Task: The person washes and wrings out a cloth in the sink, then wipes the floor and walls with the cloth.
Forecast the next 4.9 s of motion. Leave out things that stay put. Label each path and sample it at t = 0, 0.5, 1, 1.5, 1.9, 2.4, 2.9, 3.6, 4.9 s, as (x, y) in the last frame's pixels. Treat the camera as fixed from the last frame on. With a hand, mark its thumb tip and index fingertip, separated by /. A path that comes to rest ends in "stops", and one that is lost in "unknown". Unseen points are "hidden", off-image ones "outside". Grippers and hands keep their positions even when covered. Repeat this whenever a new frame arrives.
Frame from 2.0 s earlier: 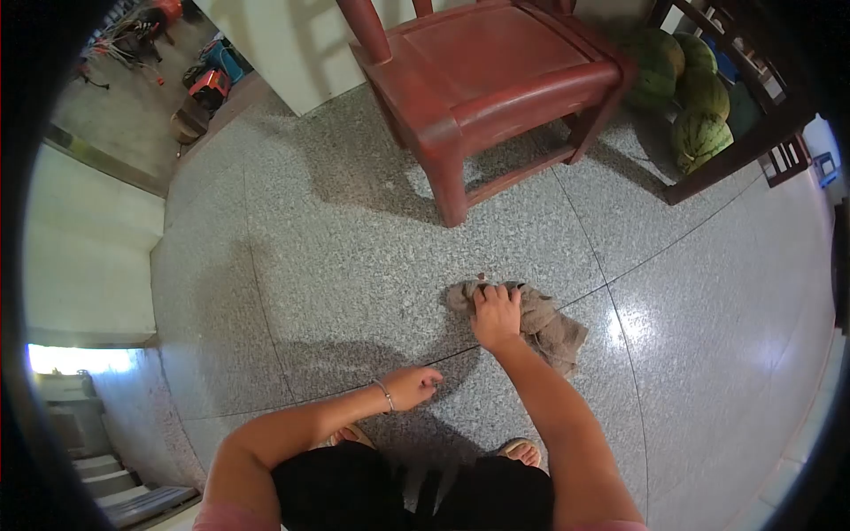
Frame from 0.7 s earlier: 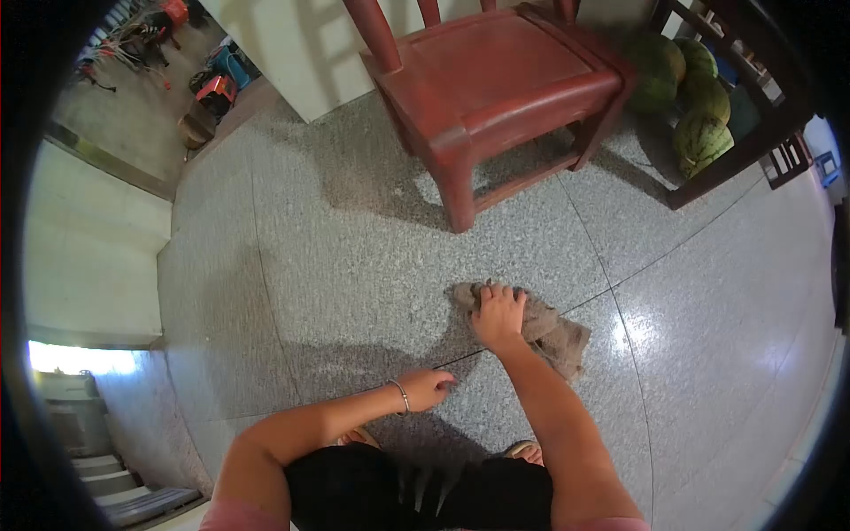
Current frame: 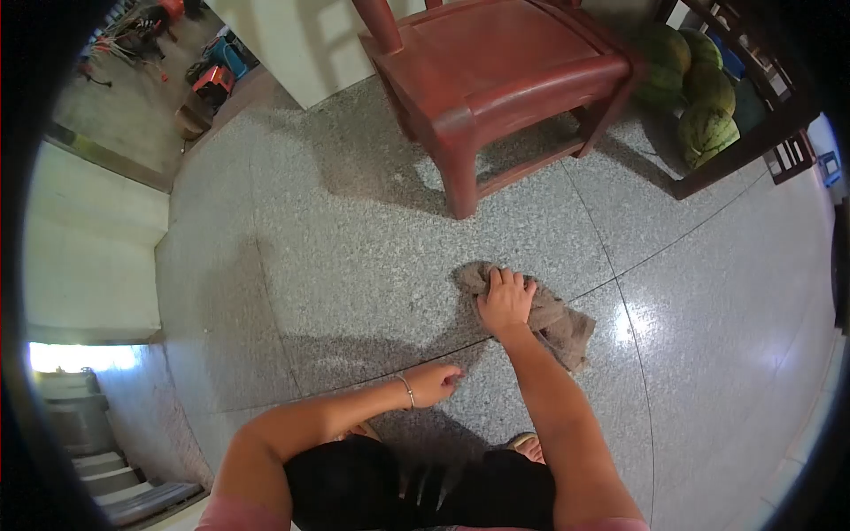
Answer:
brown-grey cloth: (535, 307) (536, 310) (535, 308) (534, 331) (529, 331) (529, 331) (529, 331) (529, 331) (545, 316)
left hand: (452, 387)/(459, 373) (450, 398)/(456, 384) (449, 400)/(456, 388) (450, 401)/(458, 384) (441, 403)/(449, 388) (441, 405)/(449, 389) (440, 405)/(447, 390) (437, 408)/(447, 391) (448, 397)/(456, 382)
right hand: (483, 297)/(496, 272) (480, 298)/(495, 273) (479, 296)/(495, 271) (466, 325)/(487, 299) (486, 299)/(495, 270) (488, 303)/(495, 272) (492, 302)/(494, 272) (490, 300)/(494, 276) (494, 293)/(495, 274)

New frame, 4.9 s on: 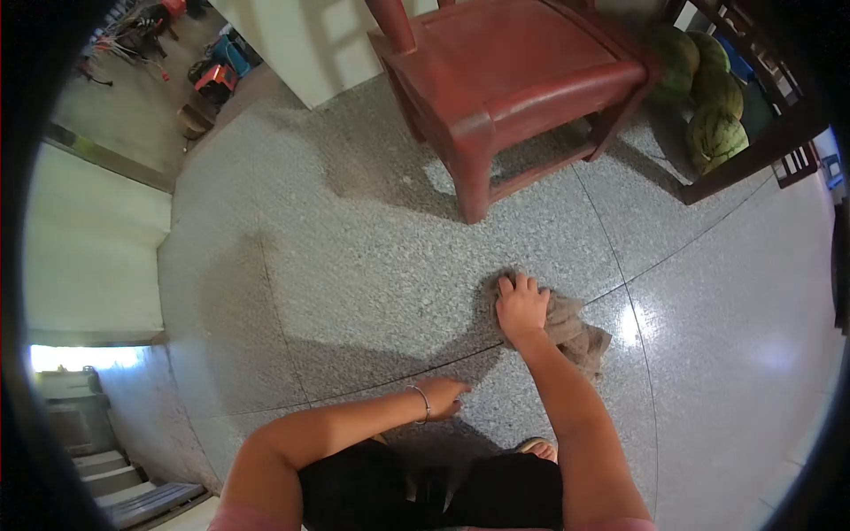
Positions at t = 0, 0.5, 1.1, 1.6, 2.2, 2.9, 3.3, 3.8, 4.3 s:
brown-grey cloth: (555, 323) (559, 313) (552, 299) (538, 289) (539, 301) (562, 310) (561, 300) (559, 296) (549, 266)
right hand: (505, 300)/(506, 281) (508, 282)/(514, 264) (511, 272)/(511, 260) (507, 272)/(505, 260) (501, 276)/(501, 265) (513, 279)/(519, 267) (512, 273)/(529, 254) (512, 275)/(512, 265) (527, 240)/(543, 228)

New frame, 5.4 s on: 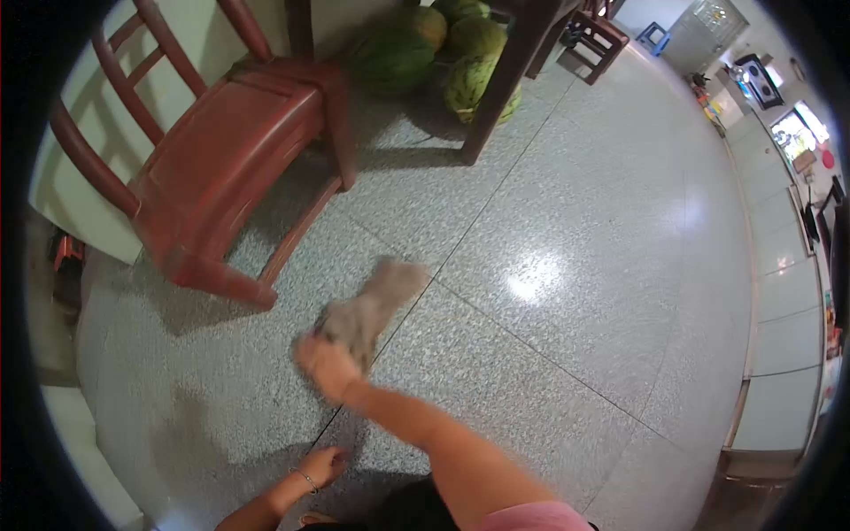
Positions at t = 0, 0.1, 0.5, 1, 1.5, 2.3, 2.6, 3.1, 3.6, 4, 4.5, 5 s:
brown-grey cloth: (361, 316) (321, 367) (389, 365) (517, 340) (359, 368) (284, 376) (293, 316) (229, 406) (305, 434) (271, 438) (286, 445) (229, 477)
left hand: (345, 464)/(345, 455) (345, 467)/(346, 460) (351, 481)/(356, 472) (369, 475)/(363, 468) (292, 527)/(292, 499) outside outside outside outside outside outside outside
right hand: (321, 364)/(310, 352) (310, 420)/(297, 412) (419, 402)/(407, 379) (467, 368)/(491, 345) (354, 403)/(353, 379) (310, 406)/(292, 384) (300, 361)/(290, 332) (262, 416)/(241, 412) (331, 455)/(312, 462) (306, 454)/(283, 455) (304, 465)/(294, 469) (228, 482)/(220, 466)

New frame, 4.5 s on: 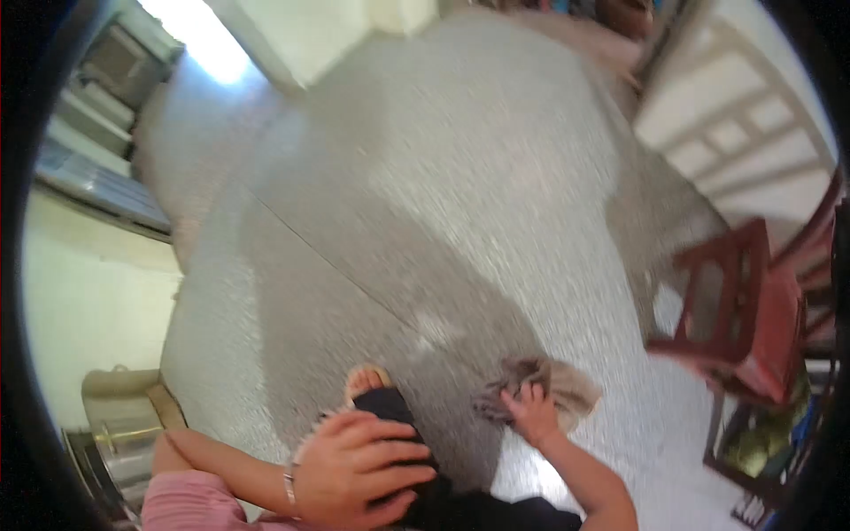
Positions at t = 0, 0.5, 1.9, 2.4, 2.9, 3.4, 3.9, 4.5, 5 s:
brown-grey cloth: (538, 390) (475, 306) hidden hidden hidden outside outside outside outside
left hand: (410, 490)/(431, 476) (352, 398)/(365, 381) (238, 157)/(244, 166) unknown
right hand: (517, 408)/(505, 393) (472, 309)/(483, 290) unknown

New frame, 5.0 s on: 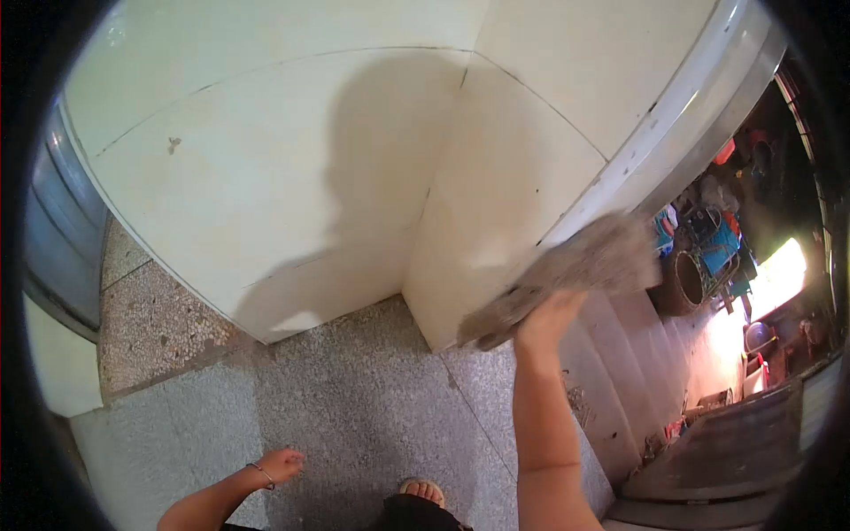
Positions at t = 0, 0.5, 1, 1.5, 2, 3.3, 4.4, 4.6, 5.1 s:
brown-grey cloth: (578, 272) (484, 329) outside (215, 294) (190, 298) (330, 261) (277, 349) (331, 323) (374, 311)
left hand: (302, 465)/(303, 460) (301, 459)/(305, 455) (325, 445)/(332, 439) (308, 438)/(320, 431) (267, 417)/(277, 411) (258, 442)/(269, 439) (246, 445)/(259, 440) (243, 438)/(255, 435) (239, 433)/(250, 431)
right hand: (538, 289)/(555, 274) (465, 340)/(476, 334) (224, 4)/outside (220, 281)/(201, 247) (185, 292)/(175, 269) (293, 254)/(305, 243) (307, 318)/(291, 313) (370, 297)/(356, 291) (402, 290)/(394, 288)

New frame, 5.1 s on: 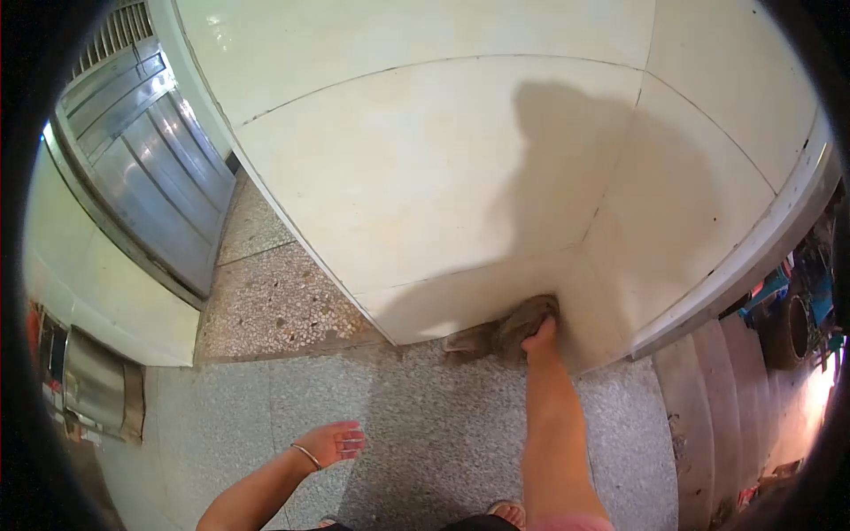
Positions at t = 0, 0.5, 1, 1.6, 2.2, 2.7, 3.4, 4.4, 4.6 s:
brown-grey cloth: (511, 329) (541, 227) (526, 319) (531, 345) (549, 311) (517, 345) (506, 344) (528, 348) (526, 353)
left hand: (345, 426)/(357, 426) (380, 428)/(390, 427) (324, 445)/(330, 445) (353, 422)/(371, 419) (368, 427)/(383, 428) (361, 443)/(375, 444) (275, 530)/(282, 514) (318, 524)/(322, 504) outside/(334, 510)
right hand: (543, 311)/(535, 308) (526, 224)/(559, 208) (524, 312)/(536, 310) (560, 333)/(546, 323) (542, 308)/(568, 285) (482, 341)/(506, 335) (475, 350)/(494, 340) (517, 337)/(531, 331) (520, 338)/(534, 335)

